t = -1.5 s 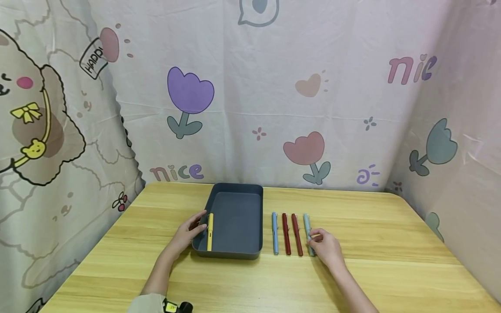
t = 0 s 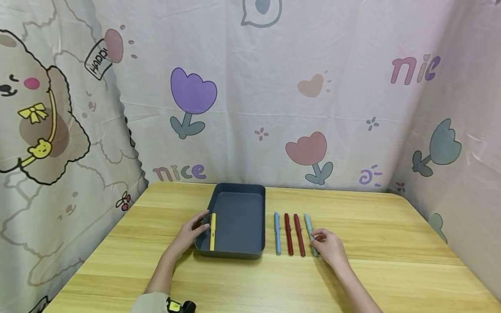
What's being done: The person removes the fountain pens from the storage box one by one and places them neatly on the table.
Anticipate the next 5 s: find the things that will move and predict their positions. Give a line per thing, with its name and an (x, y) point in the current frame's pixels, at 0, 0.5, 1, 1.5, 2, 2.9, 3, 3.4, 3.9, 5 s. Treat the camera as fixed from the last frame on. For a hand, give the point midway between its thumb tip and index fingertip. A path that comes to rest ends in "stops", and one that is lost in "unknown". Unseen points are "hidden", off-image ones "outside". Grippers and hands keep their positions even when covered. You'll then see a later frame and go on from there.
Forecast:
right hand: (309, 241) (305, 235) (278, 230) (242, 227) (211, 233) (201, 241) (201, 242) (203, 242) (207, 239) (210, 239)

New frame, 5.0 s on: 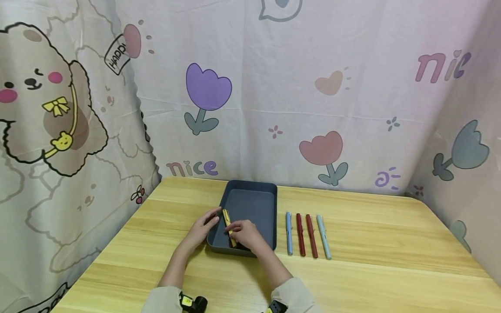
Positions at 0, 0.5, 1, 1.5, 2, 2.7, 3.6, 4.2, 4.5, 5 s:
yellow fountain pen: (229, 228) (231, 228) (233, 225) (240, 223) (253, 224) (272, 224) (291, 225) (302, 226) (307, 227) (316, 228)
right hand: (222, 236) (224, 233) (226, 231) (234, 229) (246, 230) (267, 230) (286, 230) (297, 232) (303, 233) (312, 233)

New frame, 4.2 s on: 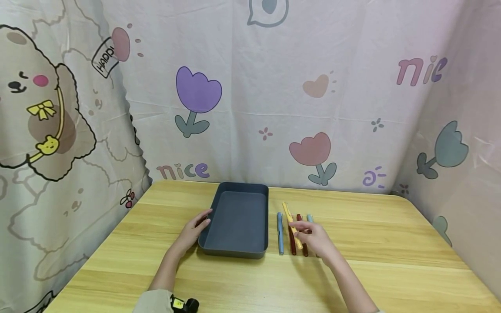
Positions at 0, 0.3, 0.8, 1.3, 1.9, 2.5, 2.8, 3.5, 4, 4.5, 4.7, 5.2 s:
yellow fountain pen: (293, 225) (298, 226) (306, 227) (311, 227) (321, 229) (327, 229) (329, 231) (328, 235) stops
right hand: (288, 231) (294, 232) (302, 232) (309, 232) (318, 233) (324, 234) (327, 235) (326, 239) stops

